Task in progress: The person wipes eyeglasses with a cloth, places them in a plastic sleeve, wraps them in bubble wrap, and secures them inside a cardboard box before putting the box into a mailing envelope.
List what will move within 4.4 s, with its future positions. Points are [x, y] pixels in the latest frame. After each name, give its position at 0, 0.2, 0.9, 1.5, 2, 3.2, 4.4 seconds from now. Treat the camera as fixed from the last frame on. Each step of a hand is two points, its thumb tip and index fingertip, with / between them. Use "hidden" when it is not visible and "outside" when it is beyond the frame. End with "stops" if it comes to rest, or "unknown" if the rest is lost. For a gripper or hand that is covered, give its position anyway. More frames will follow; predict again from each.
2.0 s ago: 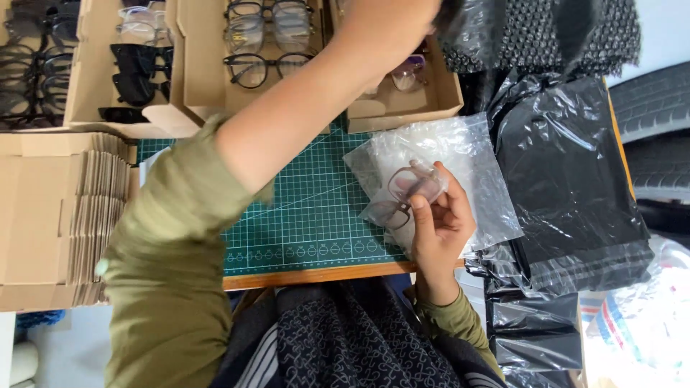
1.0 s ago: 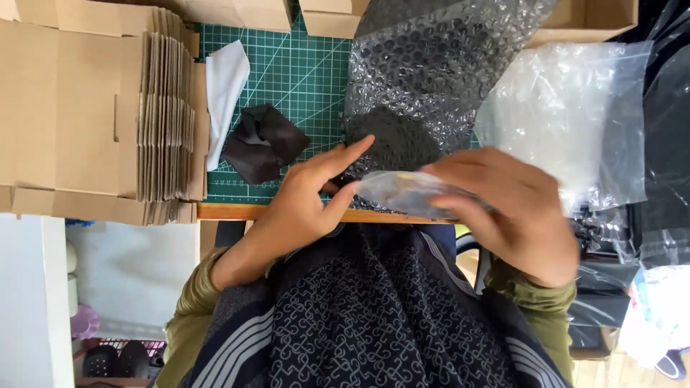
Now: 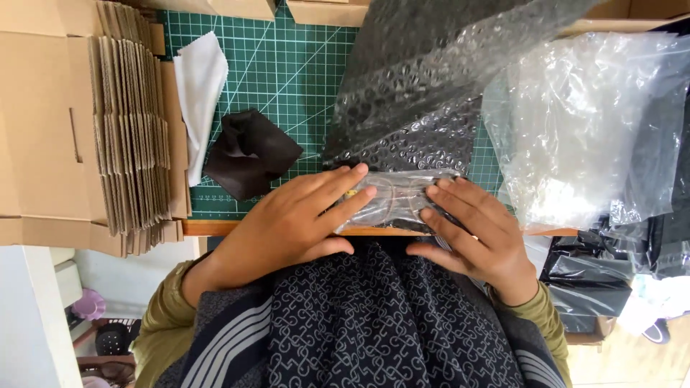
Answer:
black bubble wrap sheet: [420, 97] [415, 98] [415, 106] [411, 109] [402, 113] [389, 138] [382, 152]
left hand: [347, 243]/[371, 191] [349, 235]/[365, 196] [356, 217]/[373, 199] [352, 178]/[354, 166] [346, 188]/[350, 178] [340, 195]/[350, 183] [344, 175]/[340, 152]
right hand: [409, 247]/[423, 210] [417, 244]/[423, 213] [464, 207]/[445, 194] [450, 171]/[457, 172] [436, 191]/[431, 179] [439, 175]/[440, 179] [423, 188]/[424, 180]

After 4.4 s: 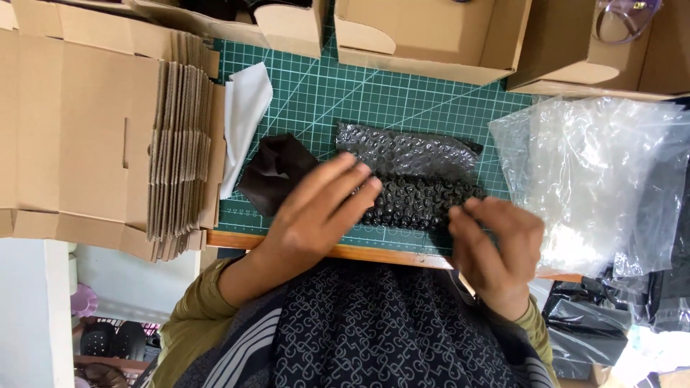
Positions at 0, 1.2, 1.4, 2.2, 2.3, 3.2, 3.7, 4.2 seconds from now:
black bubble wrap sheet: [410, 185] [364, 188] [350, 184] hidden hidden hidden [272, 199] [278, 143]
folding cardboard box: [70, 131] [70, 131] [70, 131] [103, 126] [107, 117] [286, 126] [460, 159] [441, 155]
left hand: [371, 203]/[374, 182] [227, 247]/[188, 246] [148, 229]/[102, 205] [127, 238]/[101, 237] [123, 241]/[101, 242] [226, 298]/[134, 321] [315, 241]/[330, 226] [309, 164]/[301, 148]
right hand: [444, 223]/[447, 215] [399, 201]/[400, 167] [387, 197]/[385, 163] [210, 192]/[125, 201] [163, 184]/[95, 201] [270, 318]/[242, 314] [420, 260]/[404, 270] [422, 247]/[411, 240]

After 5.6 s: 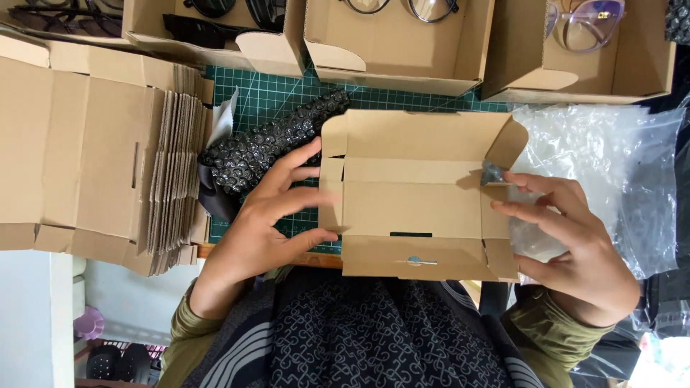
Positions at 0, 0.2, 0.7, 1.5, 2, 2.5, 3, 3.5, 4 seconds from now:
black bubble wrap sheet: [275, 140] [275, 140] [275, 140] [275, 140] [275, 140] [275, 140] [261, 157] [289, 156] [325, 213]
folding cardboard box: [415, 196] [411, 202] [401, 201] [403, 205] [408, 193] [419, 193] [399, 241] [388, 221] [356, 169]
left hand: [333, 235]/[335, 200] [332, 250]/[317, 161] [337, 245]/[324, 175] [343, 307]/[344, 234] [354, 235]/[351, 224] [397, 260]/[390, 242] [385, 269]/[381, 268] [370, 263]/[376, 266] [371, 249]/[376, 247]
right hand: [512, 247]/[500, 207] [507, 257]/[497, 207] [495, 257]/[481, 234] [456, 259]/[468, 227] [450, 265]/[456, 233] [434, 257]/[442, 248] [309, 165]/[275, 136] [322, 158]/[311, 138] [373, 217]/[358, 194]

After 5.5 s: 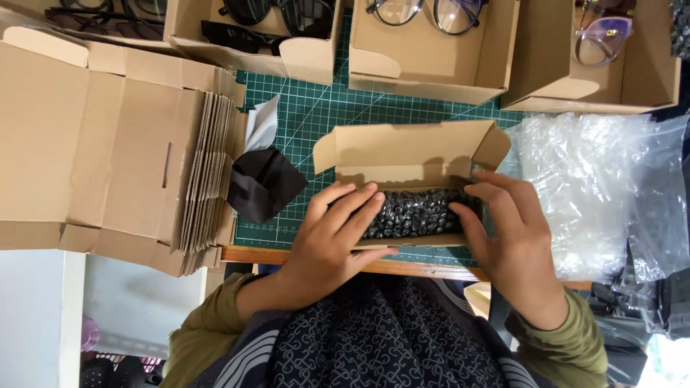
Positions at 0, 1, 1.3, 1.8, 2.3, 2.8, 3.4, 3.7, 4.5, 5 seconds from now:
black bubble wrap sheet: [410, 213] [392, 218] [394, 219] [395, 228] hidden hidden hidden hidden hidden hidden
folding cardboard box: [410, 183] [395, 201] [397, 213] [400, 214] [400, 213] [402, 217] [411, 225] [410, 266] [457, 238] [580, 286]
left hand: [393, 252]/[382, 198] [349, 206]/[297, 166] [354, 206]/[314, 199] [356, 208]/[330, 194] [380, 239]/[344, 203] [398, 253]/[393, 227] [393, 248]/[386, 208] [398, 289]/[406, 281] [443, 293]/[432, 222] [583, 351]/[633, 286]
right hand: [456, 206]/[471, 191] [463, 204]/[499, 182] [461, 202]/[496, 205] [451, 212]/[499, 206] [448, 260]/[462, 213] [406, 245]/[408, 244] [401, 258]/[407, 249] [425, 290]/[443, 248] [468, 280]/[475, 233] [533, 330]/[559, 291]

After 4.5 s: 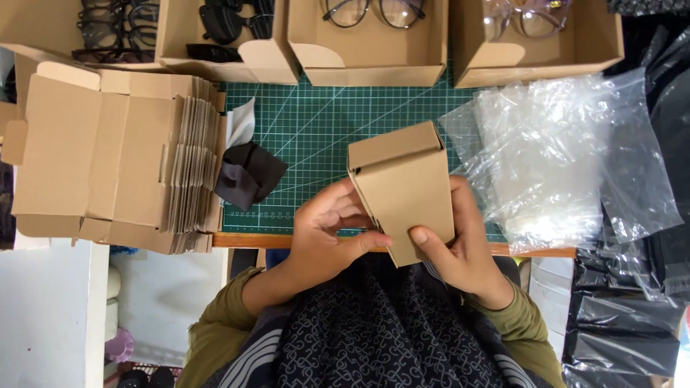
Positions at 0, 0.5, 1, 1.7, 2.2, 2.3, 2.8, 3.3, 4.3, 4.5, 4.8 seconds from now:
folding cardboard box: [403, 192] [547, 239] [647, 308] [650, 310] [606, 309] [601, 313] [559, 299] [646, 246] [443, 267] [445, 254] [432, 273]
black plastic mailing envelope: [671, 162] [671, 162] outside outside outside outside [614, 147] [403, 168] [354, 154] [349, 146] [359, 168]
left hand: [391, 241]/[378, 178] [511, 274]/[532, 196] outside outside outside unknown
right hand: [417, 230]/[425, 189] [502, 286]/[529, 248] [616, 335]/[617, 298] [609, 329]/[612, 291] [555, 325]/[570, 283] [546, 327]/[552, 281] [511, 321]/[508, 264] [586, 284]/[642, 261] [455, 257]/[456, 223] [462, 250]/[469, 223] [431, 237]/[425, 227]

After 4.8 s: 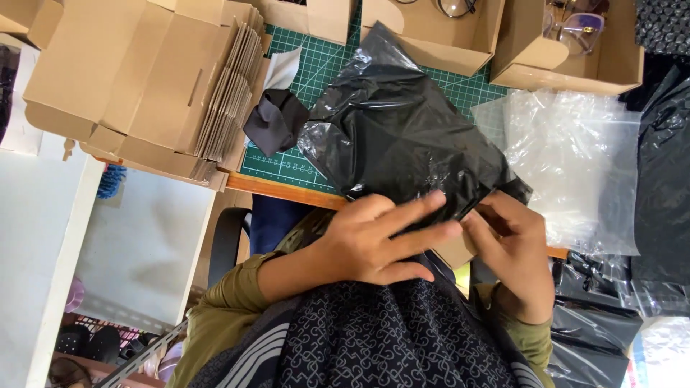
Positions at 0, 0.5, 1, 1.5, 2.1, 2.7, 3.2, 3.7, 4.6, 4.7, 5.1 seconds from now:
folding cardboard box: [457, 248] [422, 248] hidden hidden hidden hidden hidden hidden hidden hidden hidden
black plastic mailing envelope: [404, 138] [373, 139] [370, 155] [367, 151] [381, 160] [382, 157] [391, 161] [385, 177] [389, 165] [389, 166] [404, 171]
left hand: [436, 275]/[452, 223] [428, 239]/[427, 176] [443, 264]/[447, 192] [425, 256]/[435, 192] [386, 192]/[350, 155] [370, 223]/[354, 148] [307, 198]/[347, 165] [336, 231]/[329, 183] [344, 153]/[308, 116] [358, 161]/[342, 112] [389, 214]/[375, 132]
right hand: [463, 214]/[457, 205] [453, 259]/[421, 203] [430, 227]/[416, 200] [393, 245]/[390, 168] [450, 241]/[497, 157] [402, 231]/[416, 170] [374, 231]/[377, 182] [416, 236]/[420, 186] [445, 167]/[460, 132] [444, 167]/[460, 132] [478, 152]/[516, 124]

